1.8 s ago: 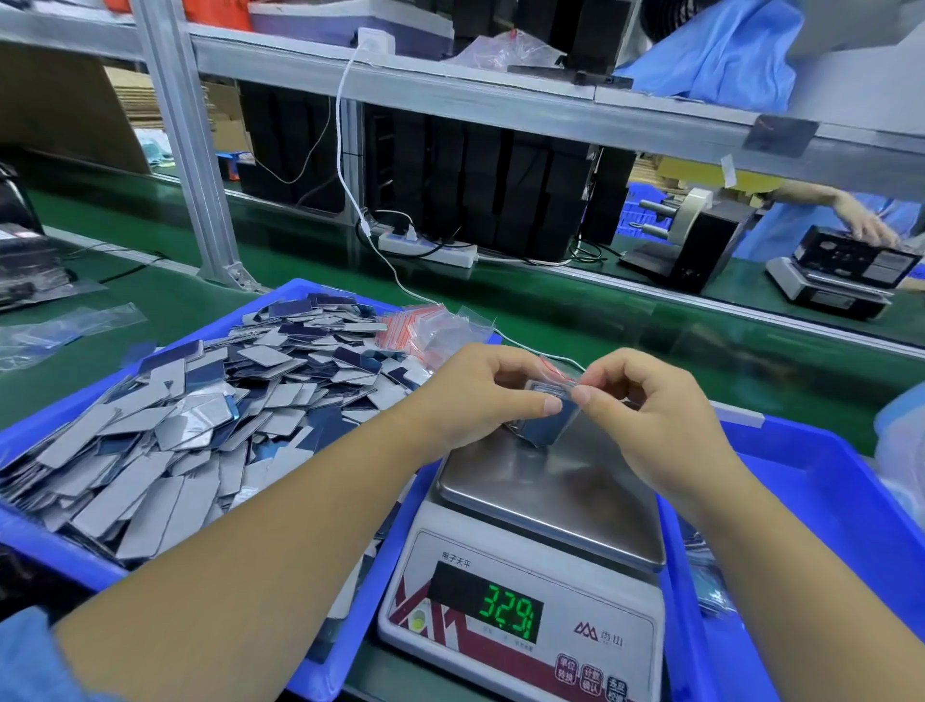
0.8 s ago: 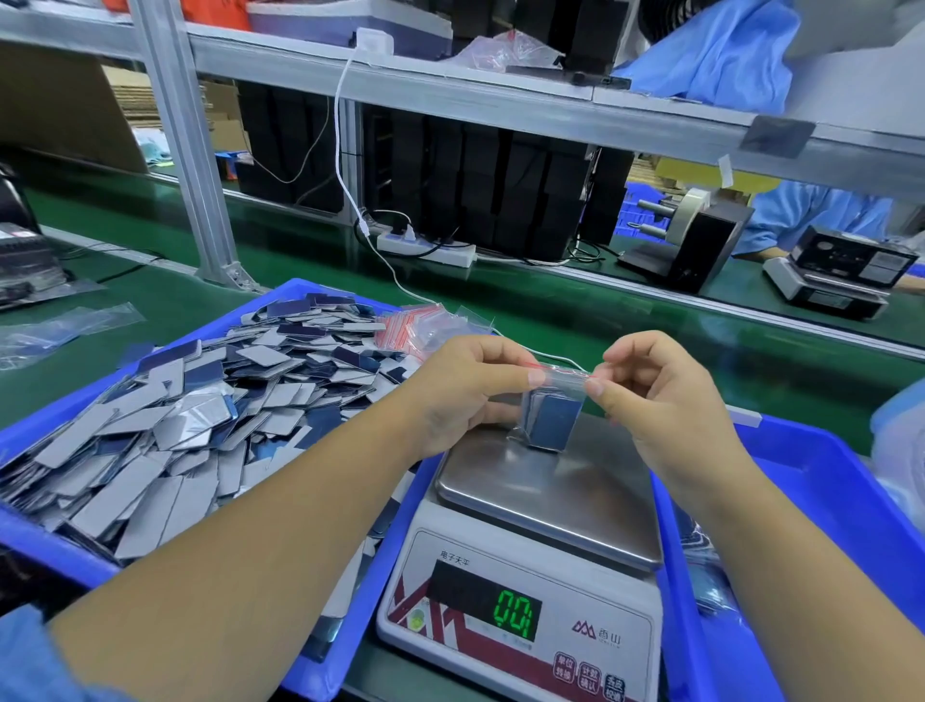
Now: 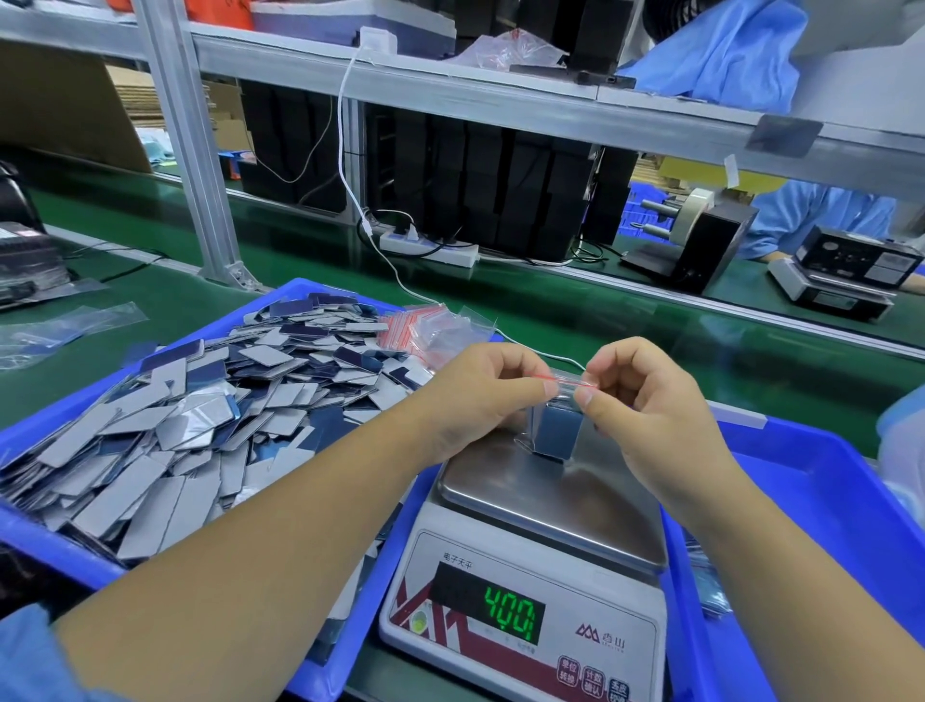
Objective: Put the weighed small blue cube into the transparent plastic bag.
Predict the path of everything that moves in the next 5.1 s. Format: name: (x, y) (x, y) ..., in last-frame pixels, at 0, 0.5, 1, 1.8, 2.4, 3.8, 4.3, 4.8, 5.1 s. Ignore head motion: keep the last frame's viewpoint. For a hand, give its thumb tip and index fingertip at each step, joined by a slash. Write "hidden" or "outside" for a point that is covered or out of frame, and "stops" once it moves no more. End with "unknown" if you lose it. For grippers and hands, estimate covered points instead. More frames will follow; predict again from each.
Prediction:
clear zip bag filled with blue plates: (556, 424) (555, 428) (556, 428) (559, 429) (581, 426) (563, 439) (563, 439) (555, 429) (672, 395)
left hand: (560, 392)/(552, 392) (568, 397)/(563, 395) (564, 395)/(563, 393) (559, 393)/(557, 391) (555, 386)/(558, 390) (520, 360)/(530, 372) (516, 361)/(530, 370) (513, 370)/(527, 379) (511, 371)/(527, 379)
right hand: (574, 390)/(586, 376) (564, 392)/(582, 380) (576, 395)/(595, 380) (572, 397)/(585, 381) (601, 388)/(632, 378) (591, 405)/(590, 410) (572, 402)/(582, 405) (542, 443)/(542, 420) (669, 418)/(673, 402)

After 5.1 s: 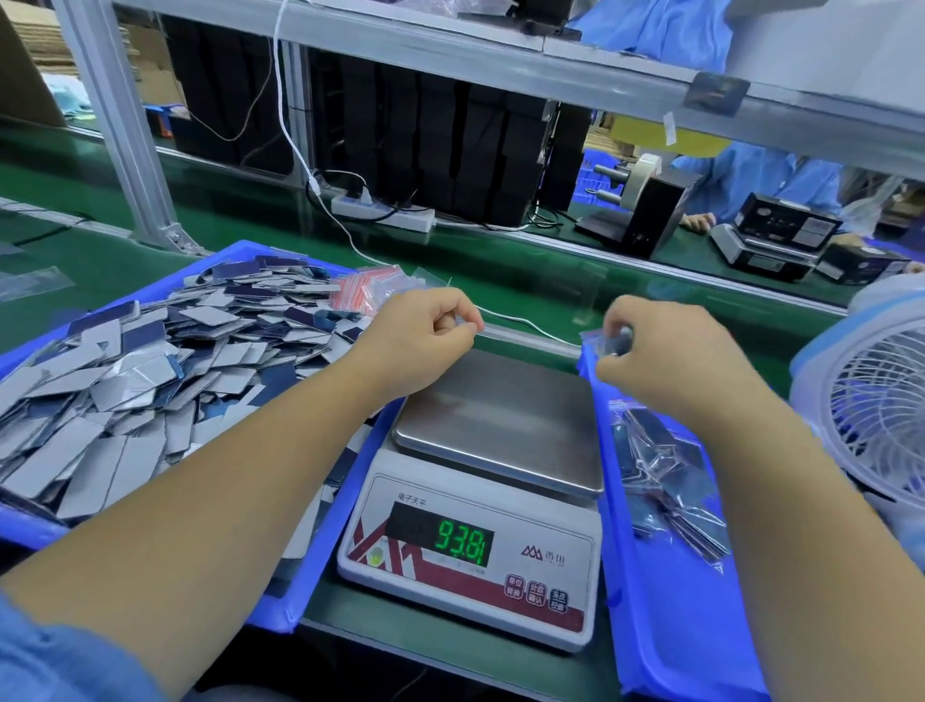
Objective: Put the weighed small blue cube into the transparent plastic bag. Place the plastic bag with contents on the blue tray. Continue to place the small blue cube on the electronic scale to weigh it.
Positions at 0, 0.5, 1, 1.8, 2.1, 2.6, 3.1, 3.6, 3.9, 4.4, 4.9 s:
bunch of small blue and white plates: hidden hidden hidden hidden (267, 384) (266, 367) (315, 298) (380, 293) (488, 302) (522, 379) (503, 405)
left hand: (462, 323)/(477, 331) (462, 328)/(478, 337) (401, 248)/(418, 260) (293, 229)/(318, 280) (300, 226)/(322, 277) (271, 220)/(301, 269) (256, 217)/(281, 260) (358, 295)/(358, 257) (347, 295)/(356, 263) (511, 371)/(528, 321) (465, 343)/(502, 335)
right hand: (608, 362)/(611, 347) (629, 404)/(642, 414) (439, 380)/(454, 393) (222, 425)/(301, 409) (221, 413)/(284, 387) (236, 410)/(259, 381) (307, 314)/(329, 288) (387, 290)/(394, 279) (489, 293)/(506, 271) (499, 376)/(527, 336) (513, 359)/(523, 387)

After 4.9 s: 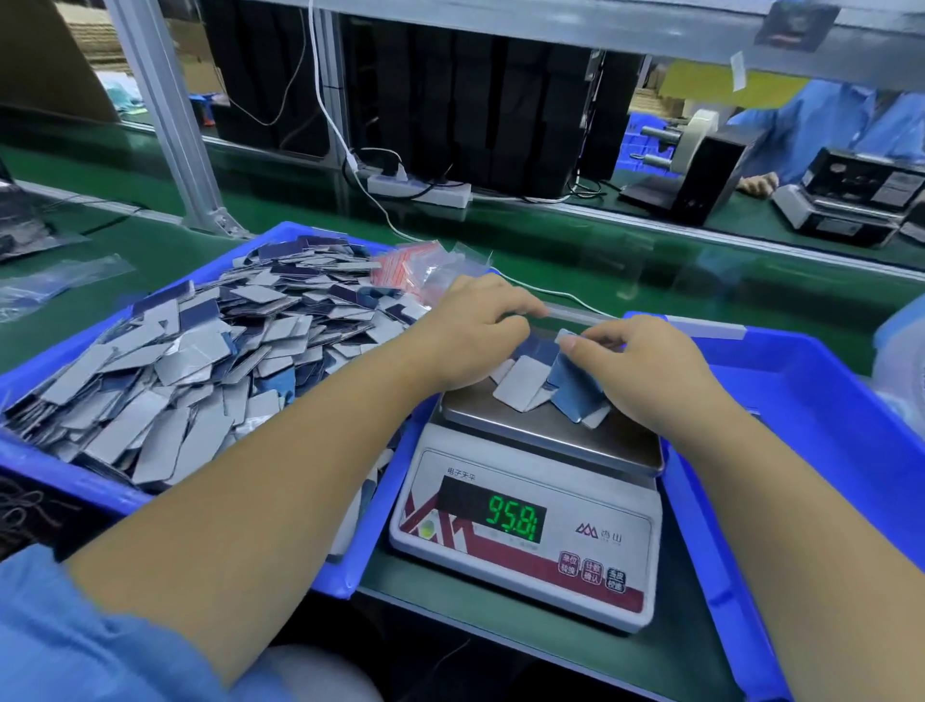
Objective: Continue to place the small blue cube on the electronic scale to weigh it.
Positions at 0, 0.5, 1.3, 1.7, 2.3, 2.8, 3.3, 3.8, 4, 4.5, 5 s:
few small blue plates: hidden hidden (377, 403) (372, 420) (379, 385) (568, 353) (556, 362) stops
single small blue plate: hidden hidden hidden hidden hidden hidden (555, 356) (555, 356) (564, 358) (570, 328) hidden
left hand: (511, 315)/(550, 307) (513, 302)/(537, 302) (426, 358)/(411, 350) (389, 419)/(395, 388) (394, 372)/(396, 351) (568, 327)/(564, 326) (531, 311)/(542, 320) (522, 310)/(535, 320) (570, 355)/(546, 363) (547, 322)/(549, 319) (406, 310)/(404, 307)
right hand: (563, 331)/(572, 361) (581, 330)/(583, 345) (588, 333)/(582, 343) (589, 330)/(579, 331) (589, 330)/(581, 331) (615, 338)/(598, 335) (617, 333)/(600, 332) (602, 337)/(600, 340) (591, 339)/(594, 342) (600, 332)/(597, 340) (601, 334)/(598, 343)

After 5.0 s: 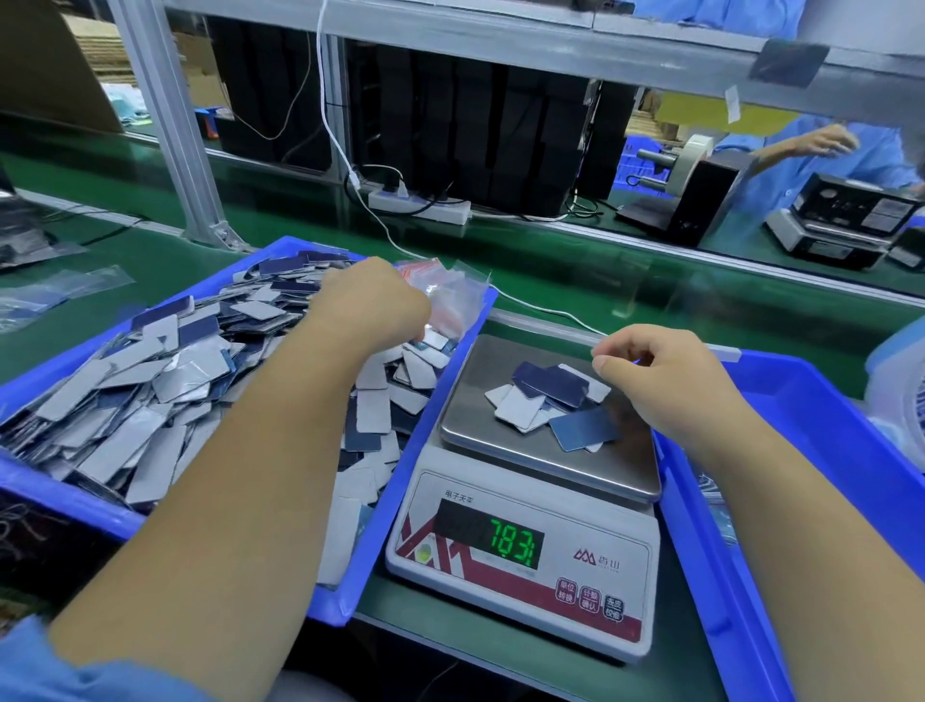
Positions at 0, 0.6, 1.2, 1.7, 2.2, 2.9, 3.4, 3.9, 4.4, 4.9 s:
bunch of small blue and white plates: (552, 404) (565, 404) (559, 403) (566, 391) (575, 377) (603, 352) (591, 352) (570, 356) (564, 351) (574, 350)
single small white-faced plate: hidden hidden (522, 425) (522, 425) (522, 425) (519, 416) (511, 329) hidden hidden hidden
left hand: (406, 329)/(404, 326) (558, 393)/(524, 377) (554, 414)/(535, 370) (561, 401)/(552, 352) (560, 399)/(580, 318) (533, 418)/(512, 386) (490, 315)/(516, 305) (556, 387)/(572, 337) (547, 378)/(555, 341) (557, 378)/(560, 340)
right hand: (599, 357)/(596, 366) (570, 409)/(584, 379) (565, 424)/(585, 396) (565, 407)/(587, 398) (570, 400)/(578, 386) (609, 368)/(605, 349) (596, 371)/(593, 352) (582, 369)/(603, 364) (560, 376)/(568, 352) (564, 356)/(570, 338)

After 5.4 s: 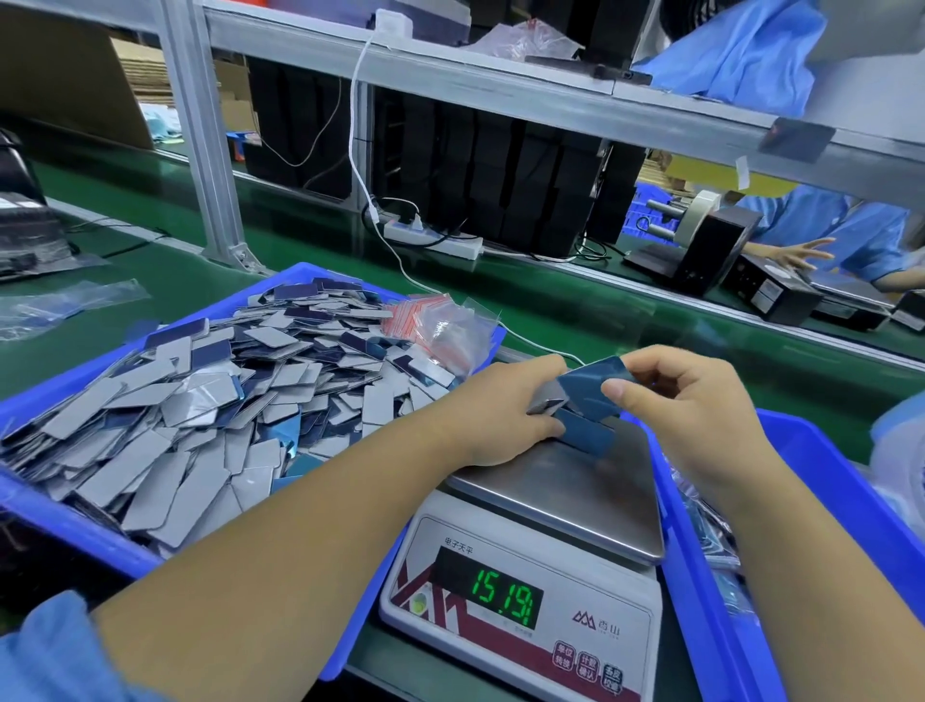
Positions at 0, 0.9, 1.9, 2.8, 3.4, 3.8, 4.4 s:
bunch of small blue and white plates: (582, 402) (576, 415) (568, 424) (564, 423) (557, 416) (547, 433) (539, 414)
left hand: (562, 421)/(566, 393) (556, 430)/(570, 391) (552, 429)/(567, 396) (543, 434)/(578, 405) (530, 366)/(546, 370) (534, 348)/(531, 336) (548, 365)/(535, 370)
right hand: (606, 380)/(609, 374) (599, 410)/(608, 409) (589, 439)/(607, 433) (562, 443)/(576, 414) (561, 433)/(574, 416) (560, 447)/(563, 420) (552, 431)/(559, 409)

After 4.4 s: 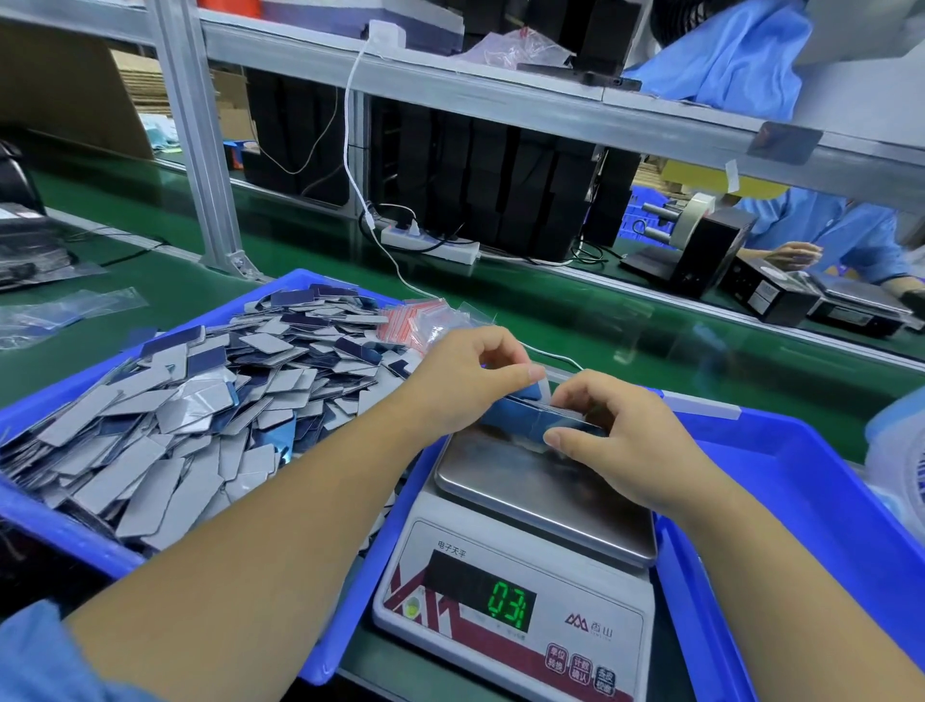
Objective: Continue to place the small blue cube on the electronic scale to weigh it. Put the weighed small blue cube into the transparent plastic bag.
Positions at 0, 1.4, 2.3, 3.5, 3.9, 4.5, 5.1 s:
bunch of small blue and white plates: (532, 417) (542, 425) (537, 429) (562, 445) stops
empty clear zip bag: hidden hidden hidden (463, 342) (457, 330) (553, 372) (566, 377)
empty clear zip bag: hidden hidden hidden hidden hidden (548, 347) (484, 340)
left hand: (541, 368)/(528, 373) (552, 324)/(591, 347) (560, 331)/(598, 356) (471, 369)/(462, 381) (425, 327)/(439, 331) (533, 346)/(520, 344) (448, 326)/(467, 310)
right hand: (545, 434)/(551, 412) (526, 439)/(520, 415) (519, 440)/(506, 415) (561, 408)/(569, 412) (562, 409)/(568, 417) (564, 387)/(565, 384) (577, 399)/(578, 389)

